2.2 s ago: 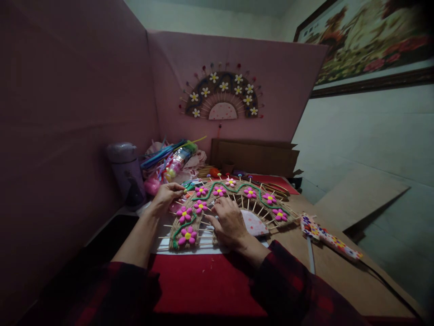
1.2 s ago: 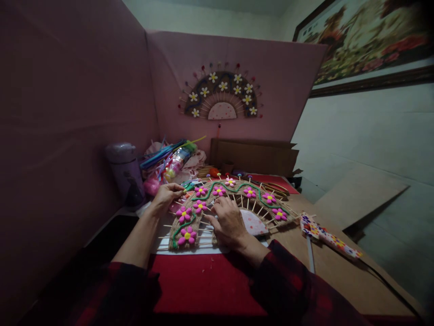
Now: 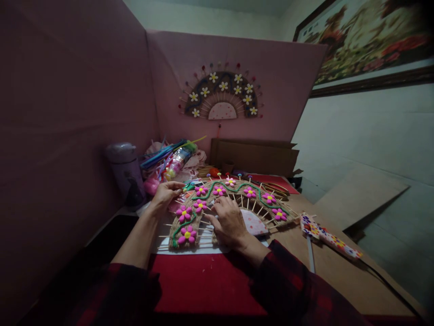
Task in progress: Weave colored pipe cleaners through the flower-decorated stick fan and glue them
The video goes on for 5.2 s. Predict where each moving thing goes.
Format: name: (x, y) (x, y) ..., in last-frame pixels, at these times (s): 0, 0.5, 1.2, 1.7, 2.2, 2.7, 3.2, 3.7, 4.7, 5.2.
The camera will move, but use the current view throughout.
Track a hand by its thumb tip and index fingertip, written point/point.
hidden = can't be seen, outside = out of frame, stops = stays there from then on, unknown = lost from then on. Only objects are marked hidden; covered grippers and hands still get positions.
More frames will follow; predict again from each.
left hand: (187, 191)/(185, 186) (188, 192)/(185, 188) (189, 193)/(186, 188) (185, 189)/(185, 185) (174, 199)/(179, 197) (169, 200)/(174, 201) (179, 201)/(177, 201) (177, 189)/(175, 182) (178, 197)/(180, 196) (174, 176)/(174, 178)

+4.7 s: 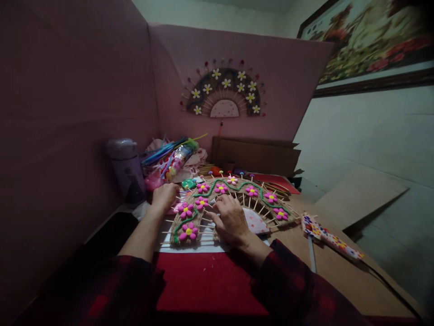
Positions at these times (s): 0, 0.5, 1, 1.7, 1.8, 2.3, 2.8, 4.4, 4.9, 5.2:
stick fan with pink flowers: (231, 198) (232, 196) (233, 193) (233, 194) (232, 194) (236, 191) (242, 182) (236, 179) (230, 184) (230, 193)
purple pipe cleaner: hidden (172, 162) (175, 156) (189, 161) (188, 160) (181, 153) (160, 157) (169, 164) (159, 154) (171, 157)
left hand: (178, 195)/(180, 193) (175, 174)/(175, 175) (178, 171)/(175, 174) (190, 178)/(189, 179) (190, 178)/(189, 178) (183, 172)/(181, 173) (171, 173)/(168, 173) (192, 178)/(191, 178) (161, 166)/(164, 166) (170, 170)/(174, 171)
right hand: (208, 210)/(214, 210) (209, 207)/(216, 207) (210, 200)/(218, 198) (209, 204)/(217, 201) (210, 205)/(218, 201) (214, 200)/(222, 197) (220, 187)/(228, 185) (222, 184)/(228, 180) (216, 191)/(222, 187) (210, 203)/(218, 200)

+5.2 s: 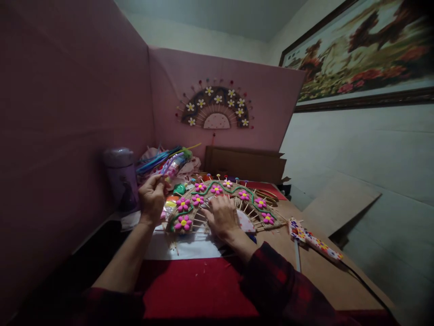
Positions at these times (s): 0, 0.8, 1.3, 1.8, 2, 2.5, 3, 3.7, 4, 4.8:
purple pipe cleaner: (167, 166) (184, 183) (214, 201) (224, 195) (225, 197) (234, 198) (235, 202) (233, 203) (233, 202) (240, 199)
thin wooden stick: hidden hidden hidden hidden hidden hidden hidden hidden (194, 163) (218, 195)
left hand: (166, 178)/(169, 178) (187, 187)/(187, 191) (203, 197)/(205, 206) (208, 209)/(210, 216) (207, 208)/(209, 215) (203, 197)/(204, 200) unknown
right hand: (203, 209)/(211, 206) (208, 202)/(211, 203) (220, 194)/(215, 201) (214, 198)/(212, 200) (211, 201)/(210, 202) (215, 199)/(214, 203) (213, 203)/(212, 207) (212, 204)/(211, 208) (212, 204)/(211, 209) (222, 197)/(219, 200)

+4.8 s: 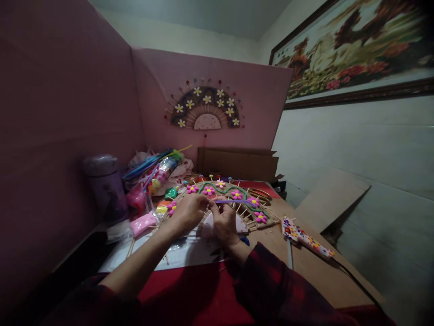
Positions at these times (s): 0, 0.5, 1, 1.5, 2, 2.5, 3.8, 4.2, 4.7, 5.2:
purple pipe cleaner: (231, 202) (228, 199) (222, 199) (228, 204) (229, 201) (224, 225) (223, 198) (226, 224) (229, 201) (226, 200)
thin wooden stick: (209, 199) (206, 207) (204, 210) hidden hidden hidden hidden hidden hidden hidden
left hand: (204, 206)/(209, 207) (206, 208)/(207, 210) (204, 211)/(207, 216) (201, 208)/(203, 210) (201, 210)/(204, 212) (200, 207)/(200, 212) (207, 211)/(203, 218) (202, 207)/(199, 214) (207, 210)/(205, 217) (207, 212)/(204, 221)
right hand: (212, 201)/(209, 204) (209, 203)/(208, 207) (208, 204)/(207, 209) (208, 205)/(207, 209) (207, 206)/(207, 211) (204, 210)/(202, 213) (205, 207)/(207, 209) (202, 212)/(203, 215) (208, 207)/(209, 210) (205, 210)/(207, 212)

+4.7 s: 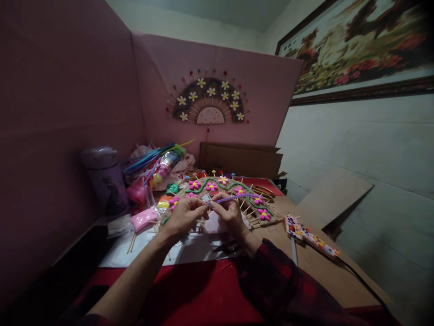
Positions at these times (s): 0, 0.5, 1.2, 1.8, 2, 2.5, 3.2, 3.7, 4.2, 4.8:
purple pipe cleaner: (234, 197) (230, 196) (233, 216) (235, 202) (232, 223) (233, 212) (231, 213) (232, 199) (230, 221) (232, 204)

